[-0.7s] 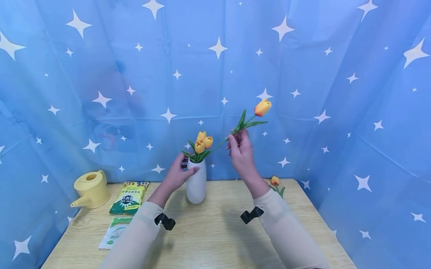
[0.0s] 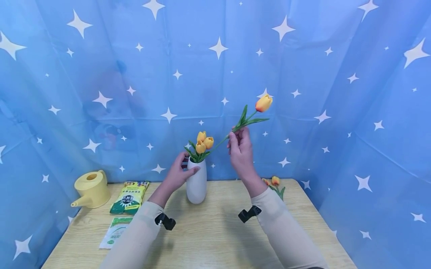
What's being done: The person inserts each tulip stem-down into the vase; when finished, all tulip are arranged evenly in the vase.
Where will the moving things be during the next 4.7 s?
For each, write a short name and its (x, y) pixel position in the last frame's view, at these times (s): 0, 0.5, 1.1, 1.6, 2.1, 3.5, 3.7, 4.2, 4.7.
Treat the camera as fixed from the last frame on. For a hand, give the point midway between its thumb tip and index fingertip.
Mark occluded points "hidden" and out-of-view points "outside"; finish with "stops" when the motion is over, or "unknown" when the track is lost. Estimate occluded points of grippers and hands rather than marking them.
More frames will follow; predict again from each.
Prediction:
yellow-orange tulip: (239, 126) (230, 130) (221, 145) (215, 146) (214, 145) (205, 148) stops
right hand: (235, 131) (227, 136) (216, 154) (212, 156) (212, 155) (211, 151) (212, 152) (235, 168) (265, 183)

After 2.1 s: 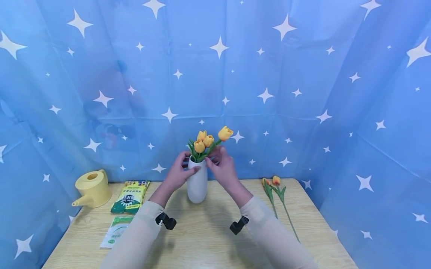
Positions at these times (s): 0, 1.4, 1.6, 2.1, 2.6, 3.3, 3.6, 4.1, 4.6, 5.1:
yellow-orange tulip: (215, 145) (206, 147) stops
yellow-orange tulip: (271, 198) (271, 198) (271, 198) (271, 198) (271, 198) (271, 198) (266, 197) (264, 197) (262, 187) (262, 184)
right hand: (212, 155) (212, 151) (213, 152) (236, 168) (266, 183) (278, 202) (279, 205) (276, 203) (274, 190) (270, 185)

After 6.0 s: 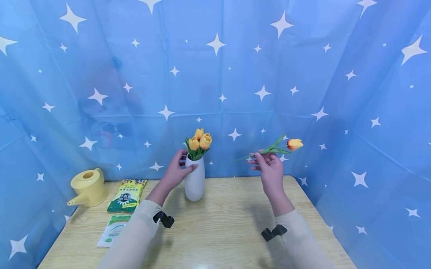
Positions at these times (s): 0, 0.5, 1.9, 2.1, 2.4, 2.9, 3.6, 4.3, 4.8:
yellow-orange tulip: (265, 152) (261, 139) (236, 123) (235, 122) (231, 119) (228, 122) (235, 120) (225, 121) (214, 134)
right hand: (262, 153) (256, 140) (233, 129) (232, 128) (229, 126) (224, 130) (232, 126) (221, 129) (214, 144)

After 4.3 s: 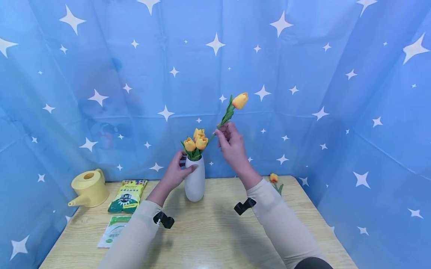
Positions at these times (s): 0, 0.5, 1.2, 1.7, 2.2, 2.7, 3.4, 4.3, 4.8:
yellow-orange tulip: (224, 121) (214, 134) (211, 143) stops
right hand: (221, 130) (213, 144) (207, 154) (209, 150) (206, 153) (206, 154) (205, 155) (219, 163) (253, 176)

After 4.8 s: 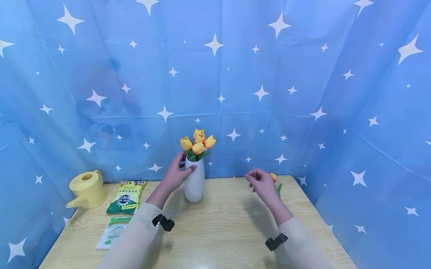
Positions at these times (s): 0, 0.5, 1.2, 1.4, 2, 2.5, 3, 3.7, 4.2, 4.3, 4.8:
yellow-orange tulip: (279, 193) (279, 193) (279, 193) (276, 195) (277, 196) (276, 196) (268, 192) (262, 177) (264, 166) (264, 162) (265, 150)
right hand: (252, 176) (276, 185) (285, 196) (286, 197) (286, 198) (286, 198) (280, 194) (271, 178) (267, 167) (267, 163) (264, 150)

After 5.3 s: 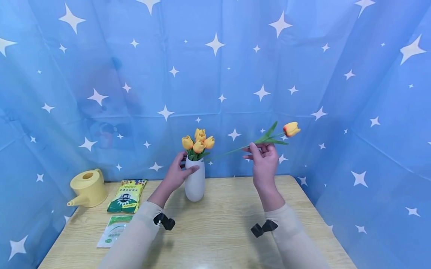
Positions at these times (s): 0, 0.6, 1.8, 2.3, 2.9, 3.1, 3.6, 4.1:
yellow-orange tulip: (260, 141) (247, 139) (228, 129) (222, 129) (206, 142) (205, 144) (211, 147) (206, 146)
right hand: (258, 141) (245, 141) (227, 134) (223, 134) (209, 148) (208, 150) stops

